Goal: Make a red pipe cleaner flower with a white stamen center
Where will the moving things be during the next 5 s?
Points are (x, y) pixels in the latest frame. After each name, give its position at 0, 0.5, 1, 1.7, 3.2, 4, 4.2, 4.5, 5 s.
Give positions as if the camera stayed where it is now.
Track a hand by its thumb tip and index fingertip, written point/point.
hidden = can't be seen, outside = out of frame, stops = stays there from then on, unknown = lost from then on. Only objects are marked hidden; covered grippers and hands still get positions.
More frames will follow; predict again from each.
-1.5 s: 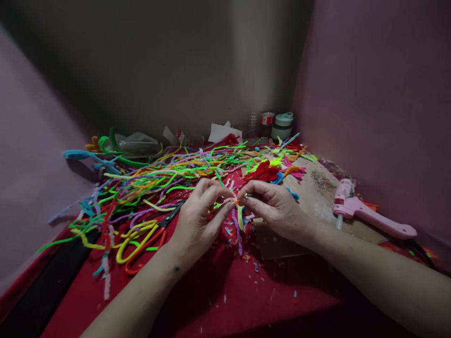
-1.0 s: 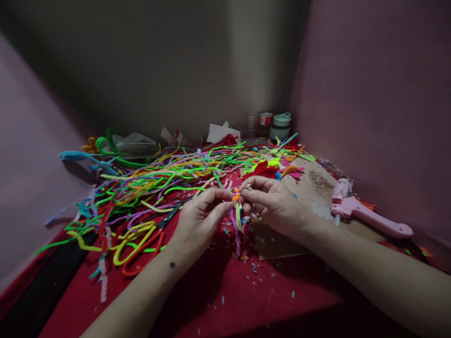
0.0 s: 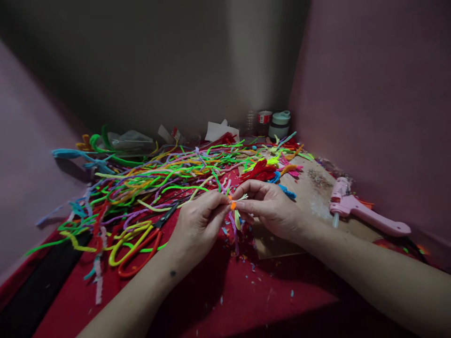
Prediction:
left hand: (230, 207)/(231, 214) (233, 210)/(228, 223) (235, 212)/(223, 228) (235, 211)/(232, 220) (231, 203)/(230, 213) stops
right hand: (235, 206)/(236, 200) (235, 208)/(235, 203) (233, 213)/(233, 210) (236, 211)/(235, 210) (238, 203)/(245, 200) (237, 201)/(243, 201) (238, 202)/(241, 200) (238, 203)/(242, 200) (242, 193)/(243, 202)

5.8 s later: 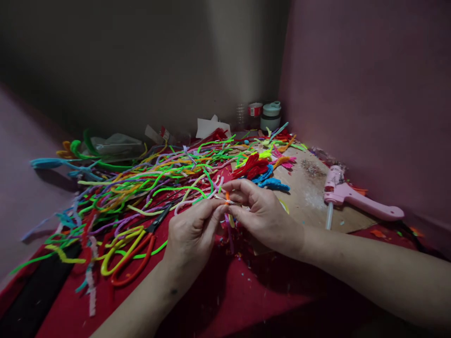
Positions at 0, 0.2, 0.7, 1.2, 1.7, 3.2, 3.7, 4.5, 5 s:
white stamen bundle with orange pipe cleaner wrap: (227, 198) (229, 198) (231, 198) (228, 209) (230, 209) (229, 199) (230, 199) (231, 206) (230, 201)
left hand: (225, 211)/(230, 208) (225, 212)/(231, 210) (226, 211)/(232, 212) (227, 216)/(224, 226) (225, 211)/(223, 225) (224, 213)/(231, 218) (221, 210)/(225, 215) stops
right hand: (227, 207)/(222, 192) (230, 206)/(219, 184) (234, 204)/(226, 166) (232, 218)/(217, 182) (221, 226)/(213, 183) (231, 206)/(218, 174) (226, 208)/(217, 177) (230, 211)/(212, 184) (226, 211)/(214, 183)

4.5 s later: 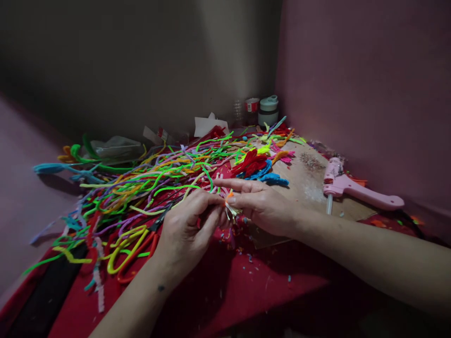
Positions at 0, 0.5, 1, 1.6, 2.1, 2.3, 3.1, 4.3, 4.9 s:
white stamen bundle with orange pipe cleaner wrap: (230, 202) (228, 197) (229, 200) (219, 198) (220, 198) (220, 197) (222, 212) (223, 211) (223, 203)
left hand: (221, 209)/(226, 209) (218, 209)/(224, 210) (232, 206)/(230, 211) (223, 201)/(223, 208) (220, 204)/(221, 208) (222, 199)/(219, 204) (220, 216)/(224, 220) (225, 214)/(216, 226) (227, 209)/(222, 206)
right hand: (228, 207)/(210, 182) (225, 207)/(212, 180) (230, 209)/(219, 170) (221, 209)/(207, 191) (220, 210)/(230, 221) (223, 207)/(231, 220) (225, 215)/(234, 224) (231, 215)/(233, 226) (228, 203)/(230, 216)

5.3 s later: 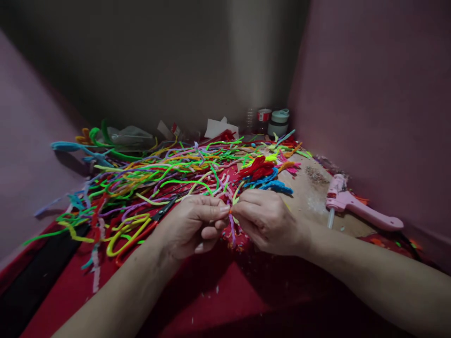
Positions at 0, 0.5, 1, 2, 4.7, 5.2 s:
white stamen bundle with orange pipe cleaner wrap: (230, 209) (233, 203) (230, 205) (226, 191) hidden (216, 182)
left hand: (231, 210)/(220, 219) (227, 208)/(230, 211) (225, 205)/(226, 213) (226, 194)/(223, 203) unknown
right hand: (236, 216)/(238, 227) (234, 206)/(238, 217) (232, 207)/(235, 215) (231, 200)/(229, 203) unknown

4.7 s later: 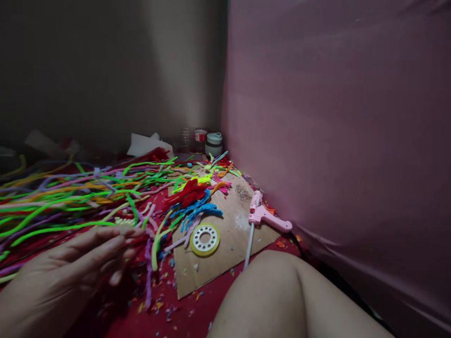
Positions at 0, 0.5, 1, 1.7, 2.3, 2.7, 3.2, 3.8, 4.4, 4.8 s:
white stamen bundle with orange pipe cleaner wrap: hidden (115, 231) (114, 236) (133, 246) (141, 246) (136, 251) (144, 245) (131, 239) (113, 236) (120, 244)

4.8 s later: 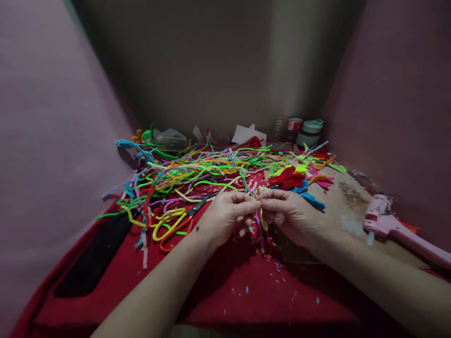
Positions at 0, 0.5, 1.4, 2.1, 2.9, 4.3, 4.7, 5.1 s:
white stamen bundle with orange pipe cleaner wrap: (260, 196) (265, 202) (266, 203) (269, 199) (269, 211) (269, 197) stops
thin dark floral wire stem: hidden hidden hidden (222, 184) (237, 194) hidden hidden hidden
left hand: (260, 202)/(257, 210) (209, 193)/(210, 196) unknown
right hand: (260, 204)/(261, 201) (264, 203)/(264, 202) (266, 206)/(265, 203) (270, 201)/(270, 198) (271, 215)/(268, 213) (271, 200)/(271, 197) (269, 200)/(269, 198) (270, 201)/(271, 204)

